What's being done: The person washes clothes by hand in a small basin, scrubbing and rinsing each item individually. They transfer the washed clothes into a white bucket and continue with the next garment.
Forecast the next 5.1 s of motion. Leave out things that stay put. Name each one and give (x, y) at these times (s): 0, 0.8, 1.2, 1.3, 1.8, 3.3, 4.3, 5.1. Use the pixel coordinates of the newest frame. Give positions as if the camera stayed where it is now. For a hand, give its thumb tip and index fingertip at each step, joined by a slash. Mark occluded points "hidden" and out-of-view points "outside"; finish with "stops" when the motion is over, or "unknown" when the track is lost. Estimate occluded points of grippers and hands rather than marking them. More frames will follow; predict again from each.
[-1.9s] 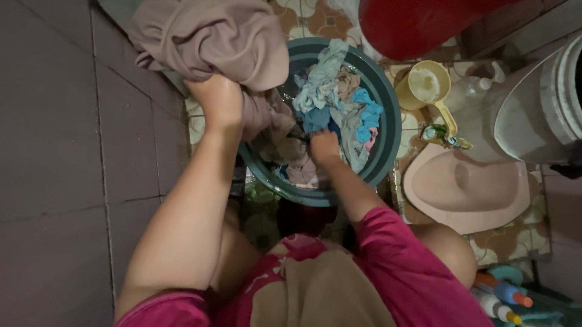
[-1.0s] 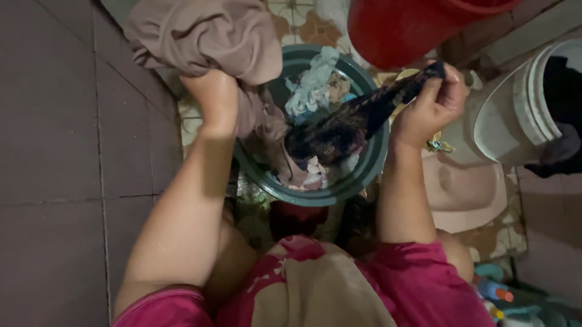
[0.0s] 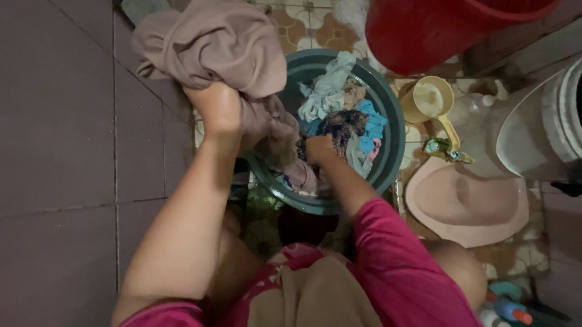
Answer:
dusty pink garment: (227, 64) (224, 69) (184, 60) (178, 61) (183, 58) (269, 68) (348, 119) (219, 20)
navy patterned garment: (343, 129) (343, 129) (343, 129) (343, 129) (343, 129) (334, 160) hidden (346, 137)
camouflage garment: hidden hidden hidden hidden hidden hidden (443, 193) (298, 51)
left hand: (222, 56)/(209, 44) (221, 63)/(204, 50) (188, 65)/(169, 52) (183, 66)/(164, 56) (196, 60)/(181, 49) (265, 84)/(252, 59) (370, 168)/(356, 127) (277, 72)/(268, 61)
right hand: (312, 155)/(313, 150) (294, 154)/(297, 134) (295, 148)/(307, 123) (296, 153)/(305, 128) (294, 136)/(297, 128) (348, 144)/(353, 141) (465, 158)/(466, 167) (333, 178)/(327, 148)

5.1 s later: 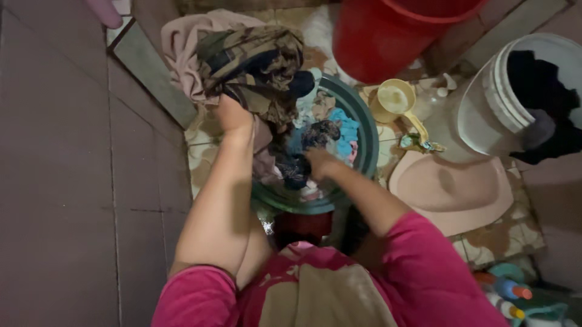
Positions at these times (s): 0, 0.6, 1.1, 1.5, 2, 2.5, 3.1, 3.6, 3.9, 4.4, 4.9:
dusty pink garment: (186, 55) (172, 70) (193, 72) (238, 73) (245, 74) (231, 68) (224, 81) (207, 80) (196, 70) (221, 59) (254, 83)
navy patterned garment: (318, 136) (321, 142) (365, 110) (386, 107) (403, 92) (419, 78) (282, 34) stops
camouflage garment: (255, 68) (240, 71) (258, 78) (292, 105) (296, 99) (291, 96) (281, 93) (262, 102) (253, 86) (267, 76) (298, 119)
teal laundry basin: (305, 143) (305, 143) (305, 143) (305, 143) (305, 143) (305, 143) (305, 143) (306, 133) (295, 85) (265, 22) (265, 22)
left hand: (241, 87)/(232, 80) (215, 90)/(210, 86) (228, 92)/(219, 81) (263, 102)/(240, 87) (266, 102)/(253, 88) (254, 97)/(236, 81) (250, 102)/(233, 88) (240, 106)/(225, 91) (232, 95)/(216, 79) (248, 86)/(234, 70) (270, 111)/(257, 97)
right hand: (314, 175)/(304, 150) (315, 165)/(316, 164) (400, 97)/(397, 84) (434, 71)/(443, 65) unknown

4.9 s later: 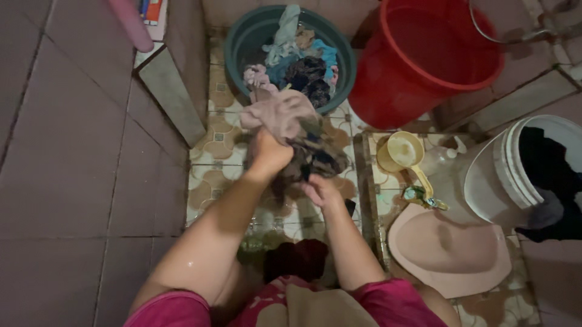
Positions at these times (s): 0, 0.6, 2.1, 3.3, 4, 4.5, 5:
dusty pink garment: (276, 115) (253, 103) (315, 171) (279, 135) (362, 184) (341, 207) (322, 208)
camouflage garment: (314, 156) (342, 115) hidden (324, 103) hidden hidden hidden
dark red garment: (296, 260) (296, 260) (296, 260) (361, 62) (334, 115) stops
left hand: (287, 145)/(276, 129) (260, 125)/(248, 111) (310, 159)/(309, 148) (269, 123)/(263, 112) (352, 187)/(346, 173) (306, 167)/(310, 160) (313, 162)/(317, 165)
right hand: (308, 174)/(302, 164) (359, 117)/(350, 105) (310, 248)/(311, 234) (368, 53)/(379, 42) (391, 186)/(398, 172) (380, 188)/(395, 180) (369, 181)/(370, 170)

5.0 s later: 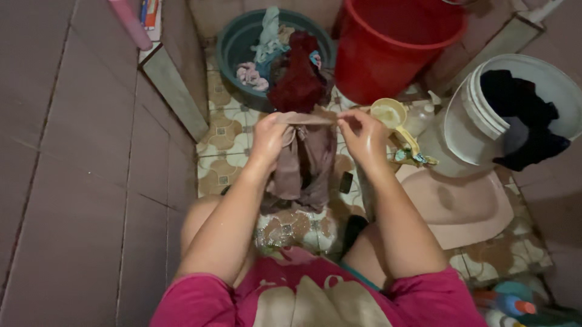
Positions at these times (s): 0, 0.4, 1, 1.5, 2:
dusty pink garment: (305, 159) (303, 177) (311, 167) (335, 155) (343, 152)
left hand: (291, 120)/(295, 123) (308, 130)/(313, 130) (294, 126)/(299, 123) (308, 148)/(295, 132) (279, 128)/(277, 123)
right hand: (340, 127)/(340, 119) (312, 158)/(312, 136) (339, 153)/(340, 141) (389, 118)/(391, 112) (431, 111)/(410, 111)

